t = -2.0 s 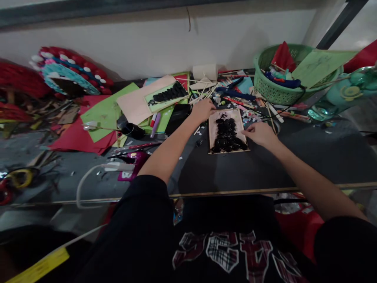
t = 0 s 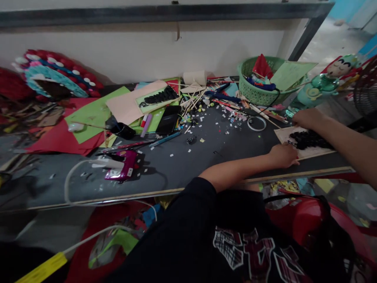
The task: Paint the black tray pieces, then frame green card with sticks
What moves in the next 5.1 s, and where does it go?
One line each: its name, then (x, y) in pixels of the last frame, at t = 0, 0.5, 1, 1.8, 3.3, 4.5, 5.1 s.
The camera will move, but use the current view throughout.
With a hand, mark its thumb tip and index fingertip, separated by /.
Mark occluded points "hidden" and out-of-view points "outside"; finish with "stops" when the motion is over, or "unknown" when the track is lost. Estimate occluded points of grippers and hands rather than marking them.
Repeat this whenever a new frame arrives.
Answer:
small black piece: hidden (191, 141) (203, 126) (208, 120) stops
left hand: (298, 163)/(289, 159) (235, 143)/(235, 138) (207, 129)/(204, 125) (207, 123)/(206, 116) (211, 126)/(211, 123) (211, 125)/(211, 120) (210, 123)/(211, 118)
right hand: (298, 126)/(297, 126) (242, 123)/(243, 122) (223, 125)/(222, 121) (232, 117)/(235, 109) (214, 125)/(211, 120) (216, 124)/(213, 121) (218, 120)/(216, 118)

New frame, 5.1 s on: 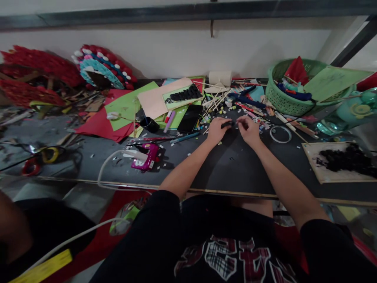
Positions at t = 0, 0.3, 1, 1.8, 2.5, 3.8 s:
right hand: (239, 125)/(237, 122) (236, 123)/(236, 117) (235, 125)/(234, 119) (231, 127)/(229, 121) (232, 126)/(229, 122) (233, 124)/(231, 121)

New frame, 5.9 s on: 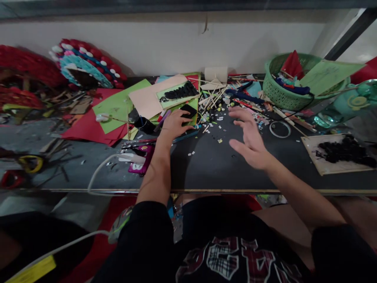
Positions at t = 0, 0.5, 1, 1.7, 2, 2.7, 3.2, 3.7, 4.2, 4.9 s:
light green paper sheet: hidden hidden hidden hidden (189, 117) (191, 124) (190, 120) (184, 118) (187, 125) (186, 123)
black smartphone: (186, 113) (187, 114) (185, 110) (181, 115) (186, 107) (183, 112) (180, 109) (173, 112) (179, 113) (175, 109)
left hand: (192, 126)/(193, 123) (194, 124)/(193, 124) (186, 115)/(187, 118) (182, 112)/(184, 113) (178, 111)/(180, 114) (189, 129)/(190, 119) (183, 117)/(183, 115) (173, 111)/(178, 109) (179, 125)/(181, 118) (174, 117)/(181, 111)

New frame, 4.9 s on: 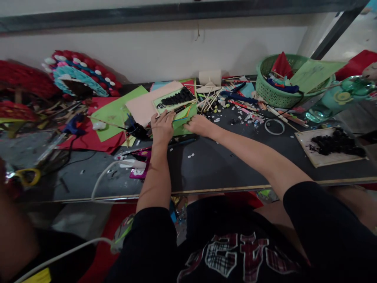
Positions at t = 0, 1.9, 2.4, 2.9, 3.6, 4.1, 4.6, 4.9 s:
light green paper sheet: (183, 126) hidden (234, 130) (236, 150) (231, 127) (233, 129) (235, 135) (233, 139)
left hand: (170, 121)/(177, 114) (180, 123)/(181, 114) (221, 133)/(218, 126) (222, 131)/(222, 131) (215, 120)/(215, 120) (220, 123)/(216, 126) (223, 129)/(218, 130) (219, 122)/(217, 121)

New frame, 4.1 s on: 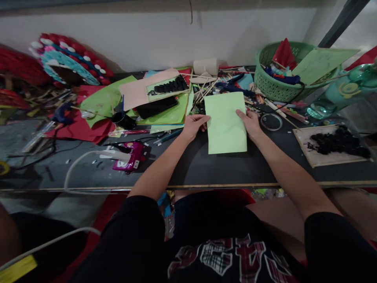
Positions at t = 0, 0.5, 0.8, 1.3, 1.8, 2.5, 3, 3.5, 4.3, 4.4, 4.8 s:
light green paper sheet: (226, 123) (228, 129) (226, 134) (225, 136) (224, 135) (222, 134) (221, 138) (219, 136) (214, 126) (214, 126) (214, 121)
left hand: (212, 116)/(209, 119) (215, 122)/(210, 124) (211, 115)/(210, 113) (209, 113)/(207, 113) (209, 113)/(206, 113) (206, 112)/(204, 112) (208, 113)/(205, 114) (206, 111)/(203, 113) (193, 106)/(192, 107) (192, 106)/(191, 107) (188, 106)/(188, 106)
right hand: (234, 110)/(233, 112) (236, 110)/(236, 111) (231, 117)/(233, 116) (229, 118)/(231, 118) (229, 118)/(231, 118) (235, 110)/(236, 120) (236, 110)/(238, 117) (232, 114)/(235, 122) (227, 124)/(230, 123) (227, 125)/(230, 125) (227, 129)/(229, 130)

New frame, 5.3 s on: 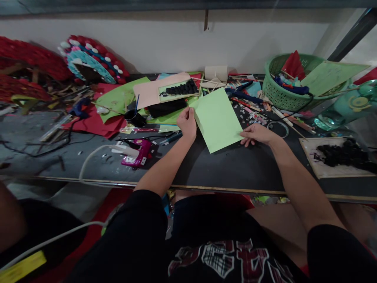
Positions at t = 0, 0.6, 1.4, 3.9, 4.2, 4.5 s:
light green paper sheet: (217, 120) (229, 104) (230, 105) (239, 122) (239, 125) (241, 126)
left hand: (192, 105)/(192, 106) (216, 116)/(214, 122) (215, 118)/(213, 121) (220, 132)/(214, 135) unknown
right hand: (237, 136)/(239, 140) (242, 123)/(249, 134) (244, 123)/(250, 134) (267, 113)/(266, 124) (272, 109)/(270, 122) (280, 109)/(273, 121)

